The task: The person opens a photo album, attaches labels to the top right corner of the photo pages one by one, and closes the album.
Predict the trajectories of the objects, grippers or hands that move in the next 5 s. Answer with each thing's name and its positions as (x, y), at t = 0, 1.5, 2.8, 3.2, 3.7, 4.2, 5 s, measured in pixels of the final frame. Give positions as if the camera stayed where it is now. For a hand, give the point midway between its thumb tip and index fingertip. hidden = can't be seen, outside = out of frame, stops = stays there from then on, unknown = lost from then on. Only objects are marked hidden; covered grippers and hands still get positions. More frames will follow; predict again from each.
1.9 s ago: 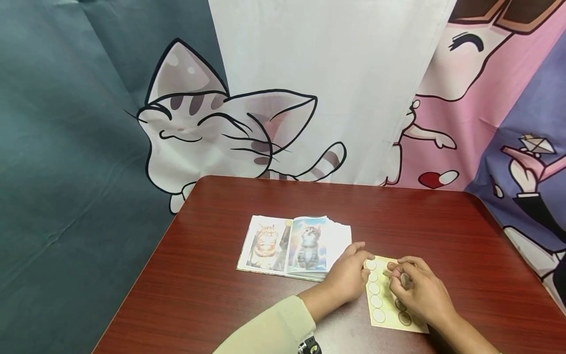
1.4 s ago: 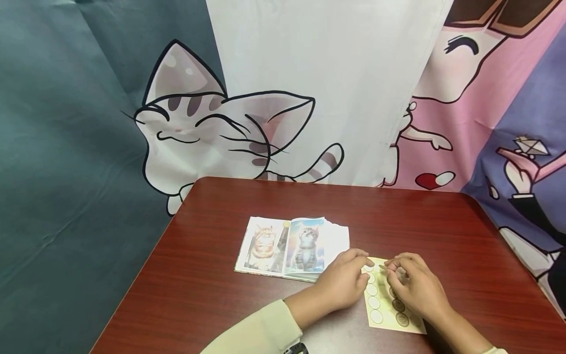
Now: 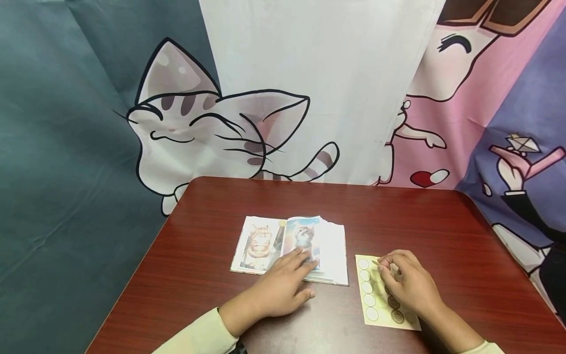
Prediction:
round gold sticker: (375, 263) (362, 248) (351, 237) (348, 235) (344, 232) (340, 230) (336, 227)
left hand: (317, 278) (318, 291) unknown
right hand: (383, 271) (369, 252) (358, 239) (355, 236) (350, 232) (346, 230) (342, 228)

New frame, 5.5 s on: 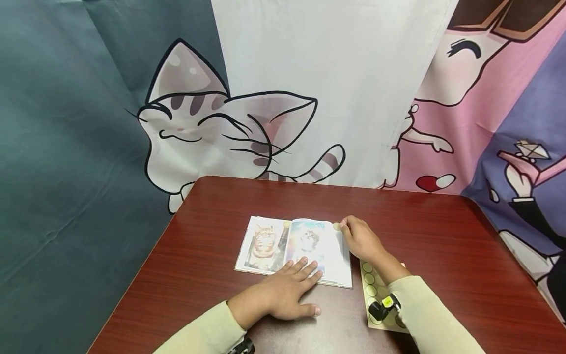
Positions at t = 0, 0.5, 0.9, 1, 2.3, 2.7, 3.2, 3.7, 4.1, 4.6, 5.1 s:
round gold sticker: (337, 226) (335, 225) (333, 225) (333, 225) hidden (324, 223) stops

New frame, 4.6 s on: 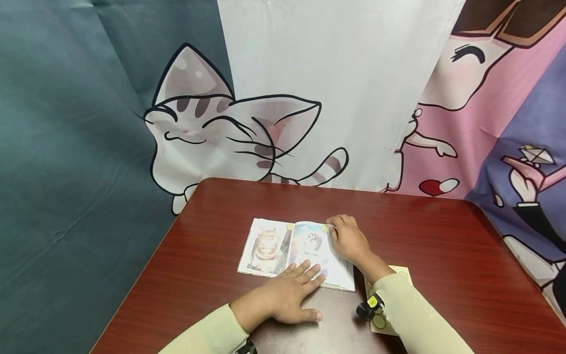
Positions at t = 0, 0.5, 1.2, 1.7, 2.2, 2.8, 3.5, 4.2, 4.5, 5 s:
photo album: (296, 254) (296, 254) (296, 254) (296, 254) (296, 254) (298, 253) (301, 252) (301, 252) (301, 250) (314, 253)
right hand: (329, 226) (334, 242) (349, 253) (355, 266) (358, 282) (356, 287) (352, 288) stops

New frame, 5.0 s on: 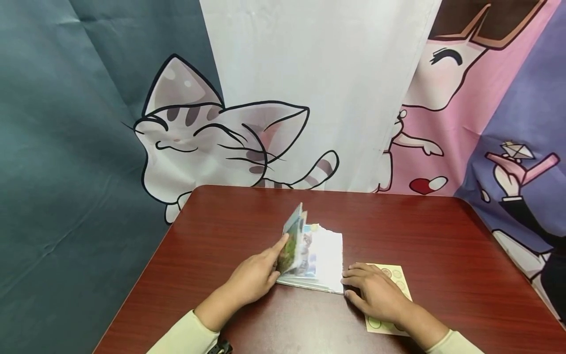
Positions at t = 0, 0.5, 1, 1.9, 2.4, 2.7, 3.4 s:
photo album: (307, 255) (308, 255) (314, 256) (322, 255) (318, 254) (314, 254) (312, 254)
yellow sticker sheet: (388, 300) (388, 300) (388, 300) (388, 300) (388, 300) (388, 300) (383, 285)
left hand: (282, 258) (290, 273) (299, 278) (311, 284) (306, 279) (301, 276) (298, 271)
right hand: (344, 289) (339, 288) (343, 283) (323, 277) (322, 277) (322, 278) (361, 273)

